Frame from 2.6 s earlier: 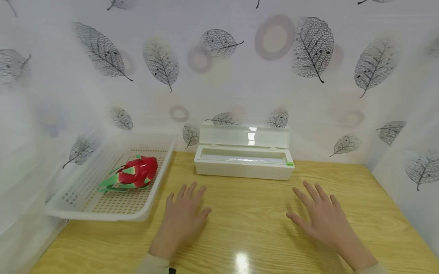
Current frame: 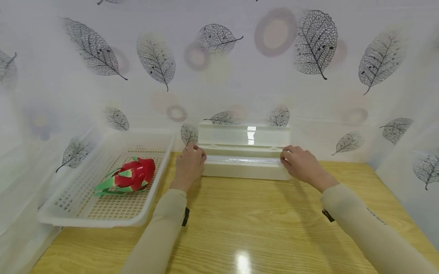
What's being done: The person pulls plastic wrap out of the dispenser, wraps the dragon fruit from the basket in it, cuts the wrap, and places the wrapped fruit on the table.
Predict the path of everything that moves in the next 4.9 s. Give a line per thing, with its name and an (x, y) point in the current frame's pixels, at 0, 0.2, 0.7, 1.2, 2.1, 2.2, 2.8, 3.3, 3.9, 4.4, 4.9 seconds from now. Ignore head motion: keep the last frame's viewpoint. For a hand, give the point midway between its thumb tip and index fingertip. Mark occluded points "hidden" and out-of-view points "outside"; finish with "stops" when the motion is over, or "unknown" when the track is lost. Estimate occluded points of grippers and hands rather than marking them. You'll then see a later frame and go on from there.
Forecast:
left hand: (205, 157) (204, 157) (202, 154) (203, 154) (202, 153) (203, 154) (205, 167) (203, 159) (203, 153) (203, 151) (202, 149)
right hand: (283, 161) (283, 162) (283, 160) (285, 157) (287, 159) (287, 161) (285, 171) (287, 167) (288, 157) (289, 156) (290, 153)

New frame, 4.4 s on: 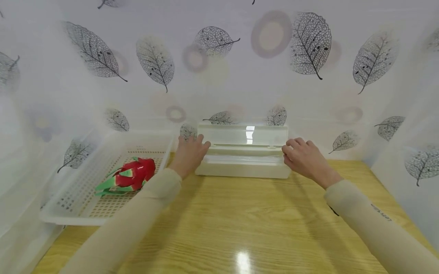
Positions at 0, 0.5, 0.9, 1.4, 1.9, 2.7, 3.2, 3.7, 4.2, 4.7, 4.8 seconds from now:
clear plastic wrap: (245, 155) (245, 154) (245, 153) (244, 152) (245, 151) (244, 150) (245, 149) stops
left hand: (202, 151) (202, 148) (201, 146) (200, 146) (202, 144) (201, 142) (201, 139) (201, 138) stops
right hand: (286, 154) (287, 152) (289, 152) (290, 150) (291, 147) (292, 146) (293, 145) (293, 144) (293, 141) stops

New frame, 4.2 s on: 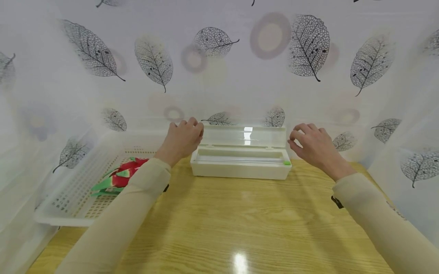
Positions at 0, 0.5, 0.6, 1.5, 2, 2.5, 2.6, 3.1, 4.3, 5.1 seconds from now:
left hand: (200, 137) (199, 136) (199, 136) (199, 134) (199, 133) (199, 131) (199, 131) (199, 131) (197, 128) (197, 126)
right hand: (291, 142) (292, 141) (292, 140) (293, 138) (294, 136) (295, 135) (295, 135) (296, 133) (297, 131) (297, 128)

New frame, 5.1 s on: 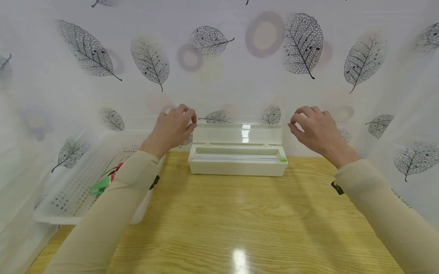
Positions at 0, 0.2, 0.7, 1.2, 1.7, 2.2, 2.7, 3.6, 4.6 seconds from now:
left hand: (194, 125) (194, 124) (194, 123) (194, 122) (193, 119) (192, 117) (192, 115) (193, 112) (193, 108)
right hand: (292, 125) (292, 125) (292, 123) (292, 121) (292, 119) (292, 116) (292, 115) (295, 111) (296, 108)

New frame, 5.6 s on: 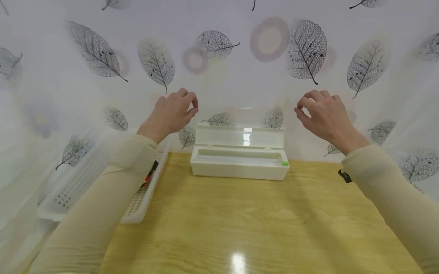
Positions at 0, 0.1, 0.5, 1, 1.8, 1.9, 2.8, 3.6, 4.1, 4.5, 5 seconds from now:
clear plastic wrap: (244, 134) (243, 133) (243, 133) (244, 131) (245, 129) (245, 130) (245, 128) (246, 127) stops
left hand: (196, 109) (195, 109) (195, 107) (195, 105) (196, 100) (196, 100) (196, 96) (196, 92) (195, 90) (195, 89) (195, 87)
right hand: (298, 109) (298, 109) (299, 107) (300, 105) (304, 102) (304, 102) (306, 99) (308, 94) (309, 92) (310, 92) (312, 89)

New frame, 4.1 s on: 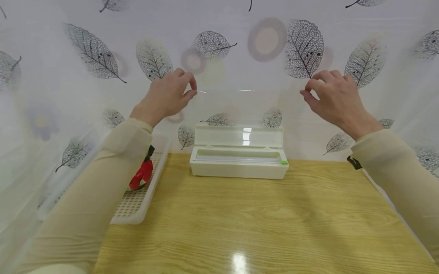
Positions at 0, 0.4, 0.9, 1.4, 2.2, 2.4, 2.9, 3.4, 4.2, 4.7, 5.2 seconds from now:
clear plastic wrap: (244, 125) (244, 124) (245, 123) (245, 122) (245, 120) (245, 120) (245, 118) (245, 117) (245, 115) stops
left hand: (193, 91) (193, 89) (192, 87) (193, 85) (194, 81) (193, 80) (193, 77) (192, 74) (192, 69) (192, 67) (190, 64)
right hand: (307, 91) (308, 91) (309, 88) (309, 84) (310, 81) (310, 80) (312, 77) (312, 75) (315, 69) (316, 67) (316, 64)

